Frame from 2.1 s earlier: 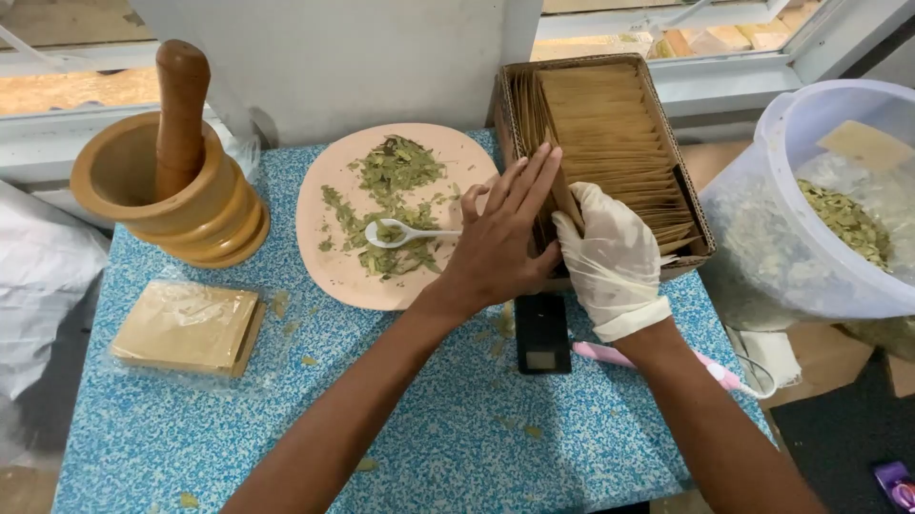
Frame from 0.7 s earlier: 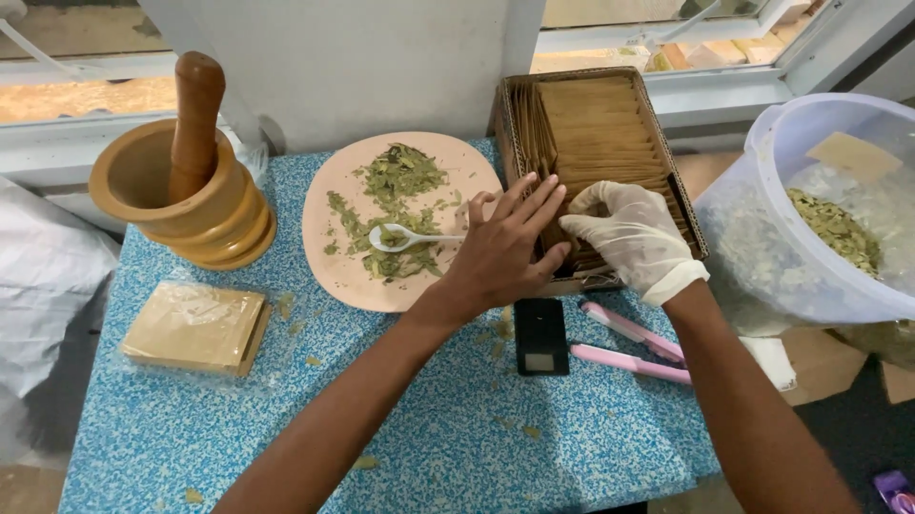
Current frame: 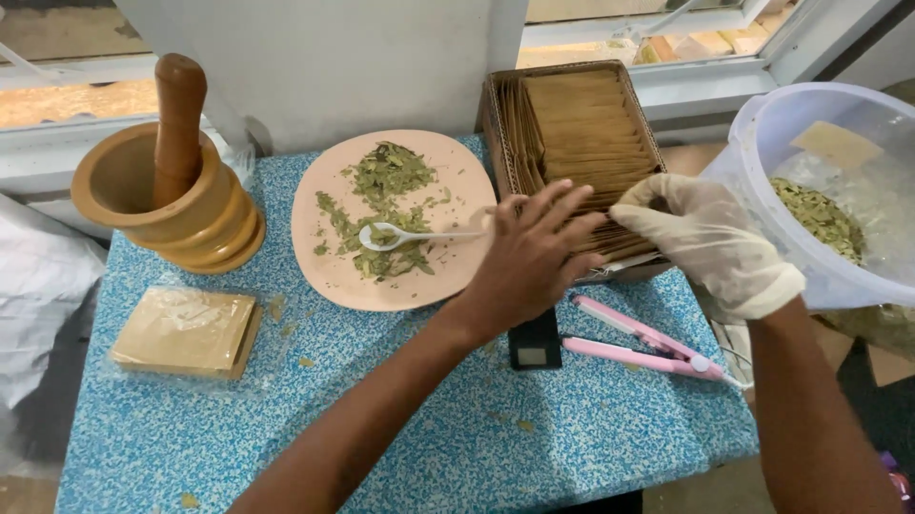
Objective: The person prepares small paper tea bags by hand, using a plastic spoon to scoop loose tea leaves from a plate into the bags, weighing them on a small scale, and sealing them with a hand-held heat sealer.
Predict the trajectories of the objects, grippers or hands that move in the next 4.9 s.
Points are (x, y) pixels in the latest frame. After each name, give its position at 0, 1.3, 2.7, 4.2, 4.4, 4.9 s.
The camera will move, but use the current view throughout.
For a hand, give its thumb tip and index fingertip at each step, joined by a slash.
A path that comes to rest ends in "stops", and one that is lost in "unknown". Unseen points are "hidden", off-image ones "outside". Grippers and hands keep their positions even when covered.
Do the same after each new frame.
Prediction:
small white tea bag: (618, 267) (628, 254) (410, 341) (417, 319) (415, 336) (420, 330)
left hand: (599, 261)/(603, 217) (633, 259)/(617, 257) (406, 306)/(413, 309) (416, 322)/(414, 304) (410, 320)/(408, 311) (409, 318)/(411, 310)
right hand: (616, 210)/(619, 219) (637, 254)/(637, 234) (404, 309)/(409, 295) (410, 319)/(412, 308) (407, 318)/(410, 305) (414, 322)/(415, 309)

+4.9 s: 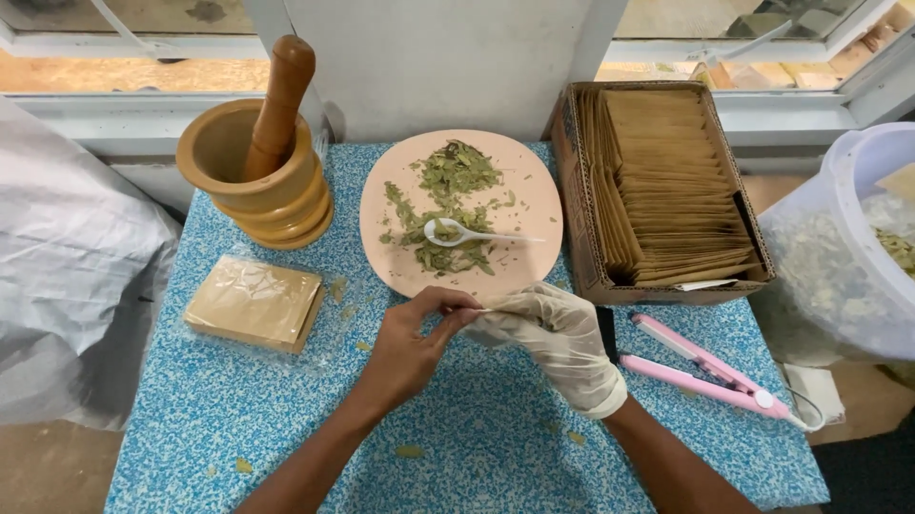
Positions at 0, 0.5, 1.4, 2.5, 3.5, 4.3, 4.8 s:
pink heat sealer: (706, 376) (706, 376) (706, 376) (635, 346) (512, 313) stops
small white tea bag: (488, 327) (491, 321) (490, 317) (468, 302) (476, 312) (477, 324) (477, 327)
left hand: (475, 314)/(476, 306) (470, 310)/(480, 305) (462, 313)/(469, 305) (441, 306)/(446, 292) (453, 318)/(460, 304) (457, 318)/(465, 315) (460, 316)/(465, 315)
right hand: (483, 318)/(485, 305) (488, 305)/(496, 297) (514, 326)/(524, 285) (613, 370)/(633, 308) (500, 329)/(508, 280) (492, 333)/(505, 292) (487, 328)/(499, 291)

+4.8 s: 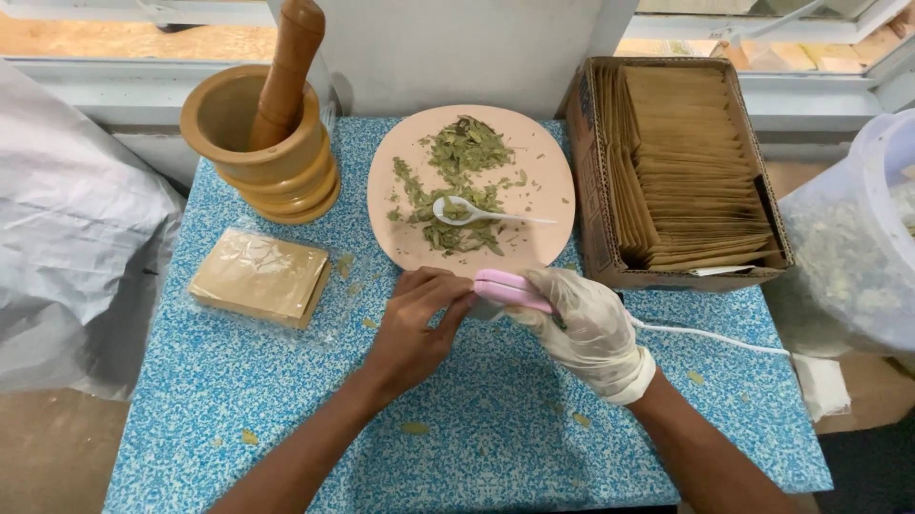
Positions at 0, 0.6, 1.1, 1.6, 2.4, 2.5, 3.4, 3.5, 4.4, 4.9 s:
right hand: (501, 308)/(514, 270) (486, 309)/(504, 270) (476, 310)/(497, 272) (510, 311)/(527, 277) (510, 310)/(521, 276) (511, 310)/(523, 277) (503, 310)/(516, 275) stops

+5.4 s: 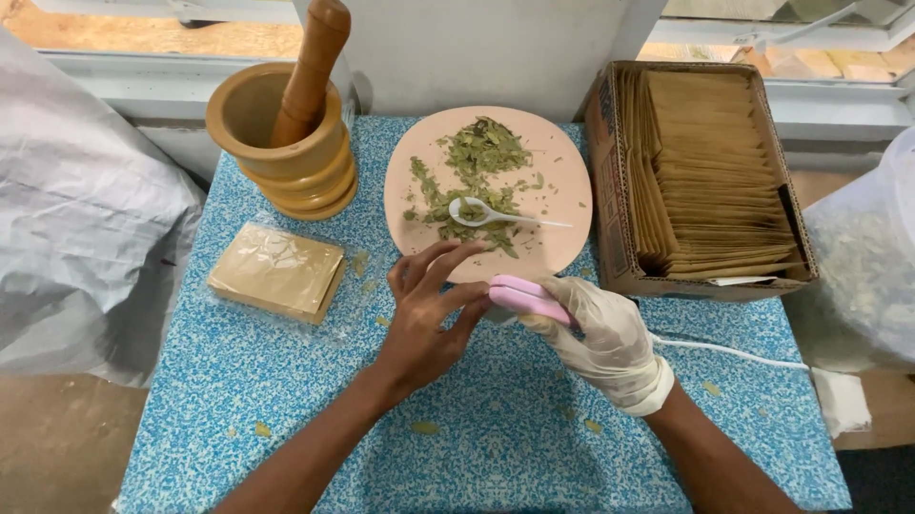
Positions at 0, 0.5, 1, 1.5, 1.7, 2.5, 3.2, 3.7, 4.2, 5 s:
pink heat sealer: (548, 304) (549, 305) (550, 304) (550, 306) (549, 304) (550, 305) (550, 306) (606, 311) (723, 363) (734, 378)
small white tea bag: (500, 313) (501, 313) (501, 313) (501, 314) (500, 313) (502, 314) (502, 313) (503, 291) stops
left hand: (489, 296)/(495, 294) (490, 296)/(494, 295) (489, 297)/(494, 296) (490, 297)/(496, 295) (490, 297)/(497, 295) (491, 296)/(497, 296) (491, 297)/(497, 296) (482, 283)/(484, 287) (480, 286)/(482, 278) (476, 278)/(482, 284)
right hand: (522, 316)/(534, 280) (523, 315)/(535, 278) (526, 317)/(539, 280) (521, 316)/(535, 279) (516, 316)/(528, 278) (512, 319)/(526, 282) (509, 318)/(526, 279) (565, 330)/(594, 259) (698, 379)/(733, 321) (506, 317)/(524, 253)

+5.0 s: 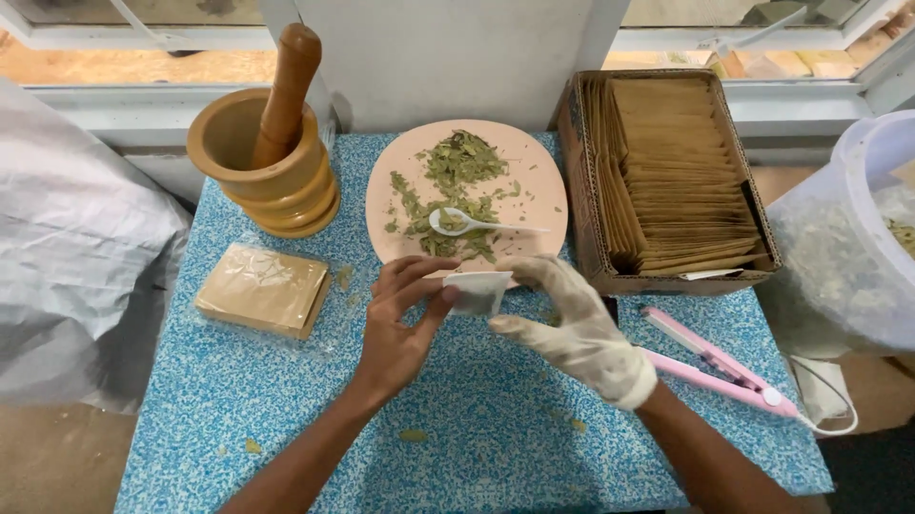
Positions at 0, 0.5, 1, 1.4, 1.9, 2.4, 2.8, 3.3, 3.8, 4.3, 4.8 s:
small white tea bag: (478, 291) (473, 303) (440, 278) (327, 234) (328, 235) (327, 237) (327, 238) (319, 237) (316, 232) (308, 232) (338, 222)
plastic-wrapped pack of envelopes: (263, 290) (263, 290) (263, 290) (263, 290) (263, 290) (263, 290) (263, 290) (263, 290) (252, 292) (246, 291) (236, 294)
left hand: (451, 287)/(459, 292) (469, 309)/(445, 285) (434, 281)/(432, 283) (333, 230)/(332, 234) (334, 233)/(333, 236) (332, 231)/(330, 236) (331, 231)/(331, 236) (322, 230)/(323, 235) (322, 223)/(321, 230) (311, 221)/(310, 228) (342, 233)/(338, 235)
right hand: (481, 322)/(498, 259) (470, 295)/(480, 295) (463, 302)/(484, 249) (340, 297)/(353, 301) (340, 297)/(350, 299) (402, 300)/(406, 298) (411, 307)/(415, 303) (413, 312)/(416, 305) (342, 308)/(352, 298) stops

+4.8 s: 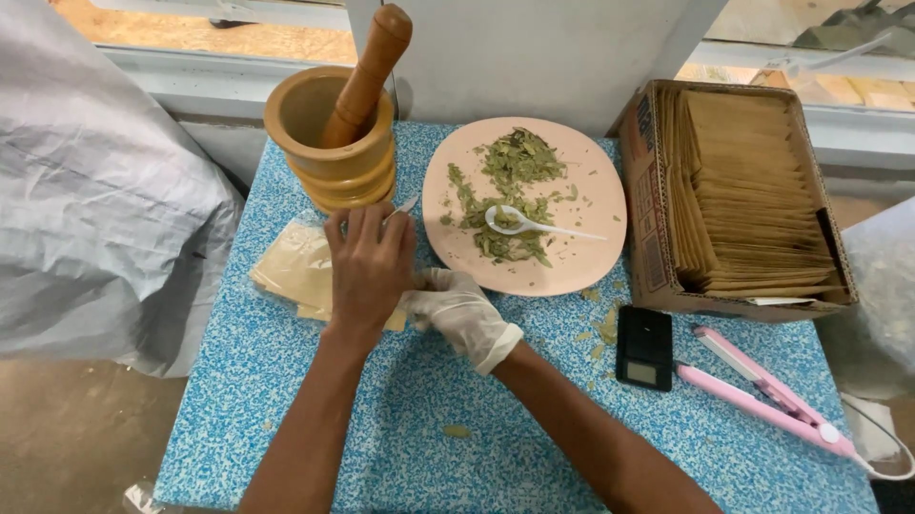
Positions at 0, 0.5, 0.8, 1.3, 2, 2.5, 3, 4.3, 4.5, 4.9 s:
small white tea bag: (407, 208) (470, 230) (543, 293) (534, 306) (538, 306) (469, 240) hidden (480, 298) (461, 264) (470, 278)
brown paper envelope: (395, 316) (537, 325) (560, 337) (544, 336) (551, 330) (579, 255) (534, 255) (543, 256) (550, 262) (548, 271)
plastic-wrapped pack of envelopes: (300, 268) (326, 272) stops
left hand: (409, 220)/(406, 222) (471, 247)/(469, 246) (559, 302)/(557, 295) (537, 318)/(534, 317) (542, 326)/(536, 321) (485, 250)/(474, 253) (539, 300)/(524, 294) (481, 249)/(471, 251) (500, 265)/(484, 267) (507, 279)/(493, 278)
right hand: (394, 293)/(402, 291) (553, 300)/(543, 301) (581, 304)/(576, 295) (555, 322)/(547, 310) (566, 328)/(557, 319) (591, 279)/(589, 279) (543, 304)/(540, 290) (606, 275)/(598, 254) (585, 276)/(603, 279) (585, 288)/(602, 283)

